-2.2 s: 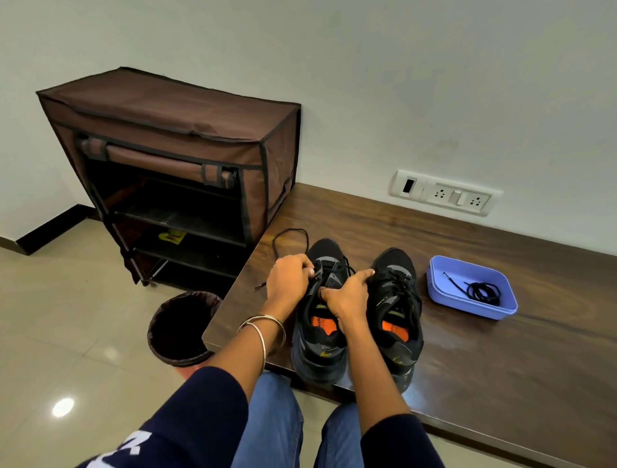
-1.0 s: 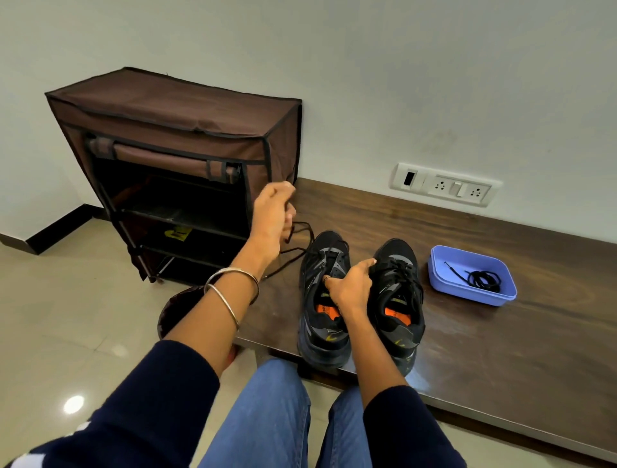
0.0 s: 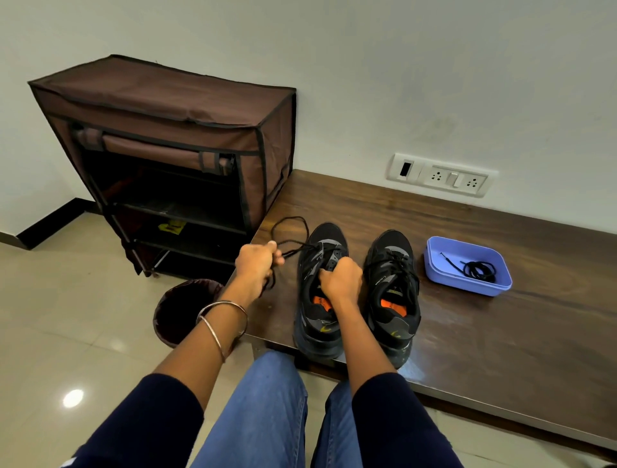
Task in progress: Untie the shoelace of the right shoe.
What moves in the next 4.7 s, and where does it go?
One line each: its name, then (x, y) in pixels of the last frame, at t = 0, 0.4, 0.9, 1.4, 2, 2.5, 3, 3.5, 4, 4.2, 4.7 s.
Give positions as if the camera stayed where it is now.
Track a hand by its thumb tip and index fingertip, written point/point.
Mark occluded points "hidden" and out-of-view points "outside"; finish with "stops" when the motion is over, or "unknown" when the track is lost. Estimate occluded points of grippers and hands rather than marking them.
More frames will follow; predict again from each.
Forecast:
long black shoelace: (292, 250) (292, 252) (313, 232) (308, 237) (289, 262) (290, 261) (268, 259) (271, 282) stops
left hand: (272, 250)/(278, 262) (284, 252)/(269, 259) (286, 156)/(295, 148) (346, 197)/(356, 196) (331, 229)/(334, 220) (326, 220)/(329, 195) (325, 242)/(326, 247) (327, 254)/(331, 263) (325, 253)/(328, 259) (324, 251)/(325, 257) (327, 254)/(332, 259)
right hand: (317, 270)/(332, 272) (318, 270)/(333, 271) (328, 258)/(337, 264) (391, 166)/(378, 160) (345, 213)/(340, 206) (348, 224)/(344, 218) (316, 273)/(332, 262) (343, 271)/(345, 255) (337, 281)/(340, 258) (339, 282)/(342, 256) (343, 287)/(345, 256)

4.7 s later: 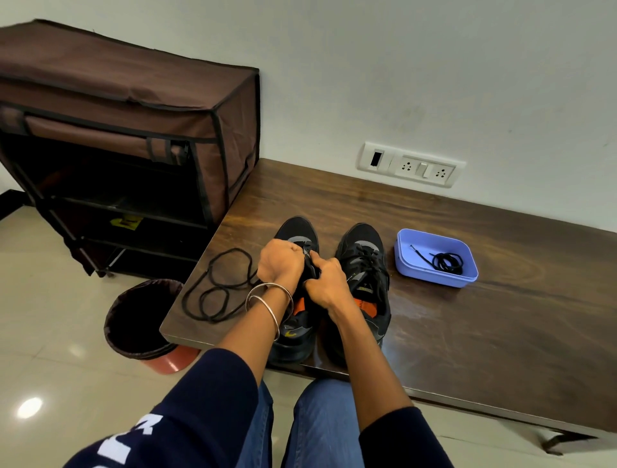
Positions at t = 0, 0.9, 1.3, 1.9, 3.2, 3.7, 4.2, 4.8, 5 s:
left hand: (294, 251)/(299, 256) (295, 252)/(301, 257) (296, 248)/(304, 253) (296, 247)/(297, 252) (299, 248)/(302, 249) (298, 246)/(301, 246) (299, 248)/(296, 243) (308, 250)/(300, 238) (309, 262)/(295, 233)
right hand: (311, 286)/(313, 252) (312, 286)/(314, 249) (312, 285)/(314, 249) (313, 286)/(315, 251) (310, 281)/(314, 255) (308, 284)/(312, 255) (305, 284)/(304, 261) (322, 244)/(319, 247) (332, 234)/(328, 240)

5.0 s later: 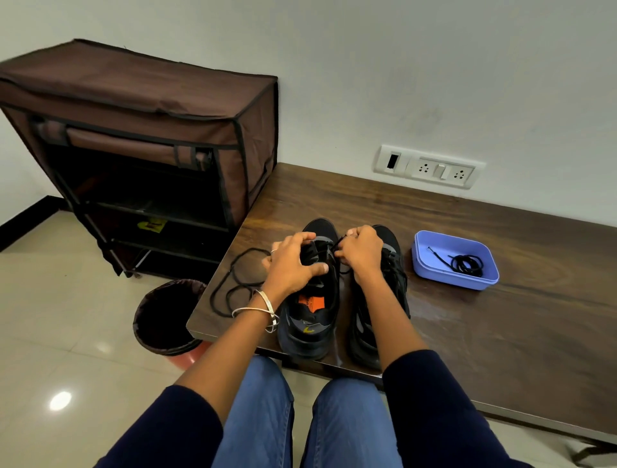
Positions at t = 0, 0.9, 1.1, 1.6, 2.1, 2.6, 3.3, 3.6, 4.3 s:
long black shoelace: (248, 284) (328, 249) (337, 243) (329, 255) (336, 244) (335, 246) (312, 253) (310, 255) (307, 254)
left hand: (327, 263)/(314, 235) (326, 276)/(291, 232) (325, 276)/(291, 233) (325, 272)/(292, 230) (326, 271)/(304, 241) (323, 267)/(310, 254) (298, 251)/(303, 248) (295, 249)/(305, 253) (295, 249)/(302, 247)
right hand: (349, 236)/(346, 241) (345, 227)/(345, 238) (394, 170)/(387, 178) (341, 253)/(337, 248) (371, 231)/(377, 215) (361, 230)/(356, 225) (322, 256)/(314, 263) (313, 253)/(308, 254) (312, 253)/(307, 256)

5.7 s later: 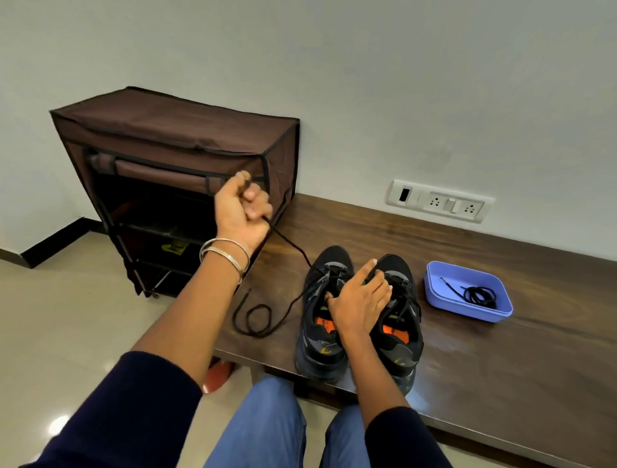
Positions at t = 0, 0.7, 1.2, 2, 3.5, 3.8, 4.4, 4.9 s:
long black shoelace: (305, 259) (311, 259) (288, 308) (305, 294) (320, 236) (307, 239) (332, 269) (329, 263)
left hand: (255, 183)/(263, 189) (279, 223)/(287, 219) (284, 309)/(272, 320) (302, 281)/(304, 296) (280, 227)/(297, 220) (255, 221)/(262, 213) (345, 249)/(353, 240) (345, 249)/(346, 247)
right hand: (325, 293)/(378, 263) (327, 292)/(380, 267) (330, 294)/(377, 269) (335, 296)/(373, 269) (390, 258)/(383, 250) (383, 265)/(378, 258) (352, 244)/(351, 248) (353, 246)/(350, 248)

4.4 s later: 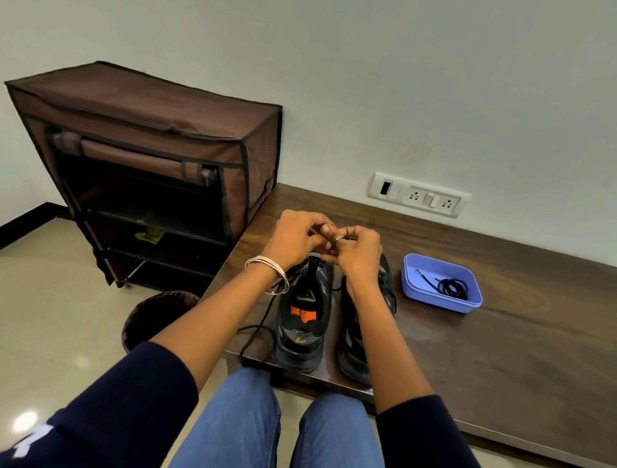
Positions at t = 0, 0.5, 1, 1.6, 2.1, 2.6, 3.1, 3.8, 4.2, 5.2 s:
long black shoelace: (310, 259) (308, 253) (270, 284) (270, 283) (319, 273) (327, 265) (322, 272) (333, 263) (328, 266) (319, 269)
left hand: (324, 239)/(333, 231) (324, 239)/(326, 237) (306, 269)/(310, 278) (314, 270)/(317, 271) (313, 271)/(314, 269) (318, 282)/(314, 265) (320, 281)/(301, 252) (319, 281)/(282, 242) (317, 280)/(273, 243) (309, 286)/(302, 273)
right hand: (332, 234)/(330, 238) (332, 236)/(330, 238) (323, 285)/(327, 280) (325, 283)/(330, 269) (332, 269)/(324, 280) (380, 253)/(375, 245) (327, 271)/(332, 275) (349, 255)/(356, 240) (353, 266)/(344, 264) (330, 261)/(325, 264)

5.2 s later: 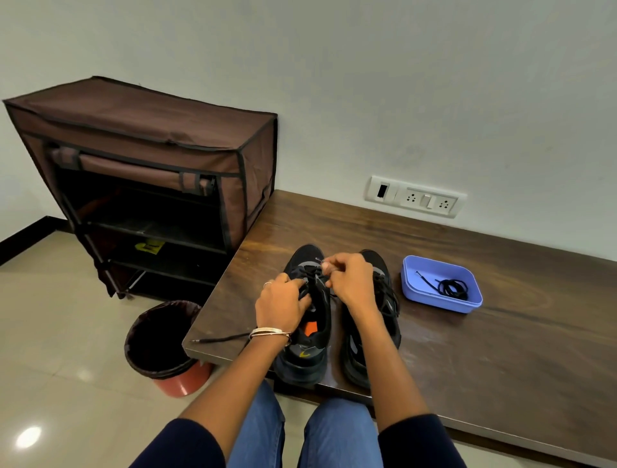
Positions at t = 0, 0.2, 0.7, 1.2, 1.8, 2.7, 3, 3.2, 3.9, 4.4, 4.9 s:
long black shoelace: (318, 274) (306, 280) (299, 281) (304, 278) (284, 266) (299, 283) (295, 276) (279, 262) (268, 304) (278, 298) (262, 317)
left hand: (309, 291)/(301, 279) (301, 282)/(297, 275) (297, 278)/(295, 275) (297, 273)/(296, 279) (234, 228)/(243, 227) (296, 286)/(292, 289) (283, 264)/(289, 267) (251, 233)/(252, 230) (277, 284)/(270, 292) (278, 280)/(279, 291) (280, 295)/(275, 300)
right hand: (328, 266)/(323, 269) (313, 276)/(310, 281) (310, 278)/(304, 285) (317, 286)/(314, 269) (323, 301)/(358, 266) (320, 303)/(365, 274) (321, 301)/(365, 273) (320, 302)/(364, 274) (324, 300)/(357, 272) (326, 300)/(355, 271) (324, 300)/(346, 272)

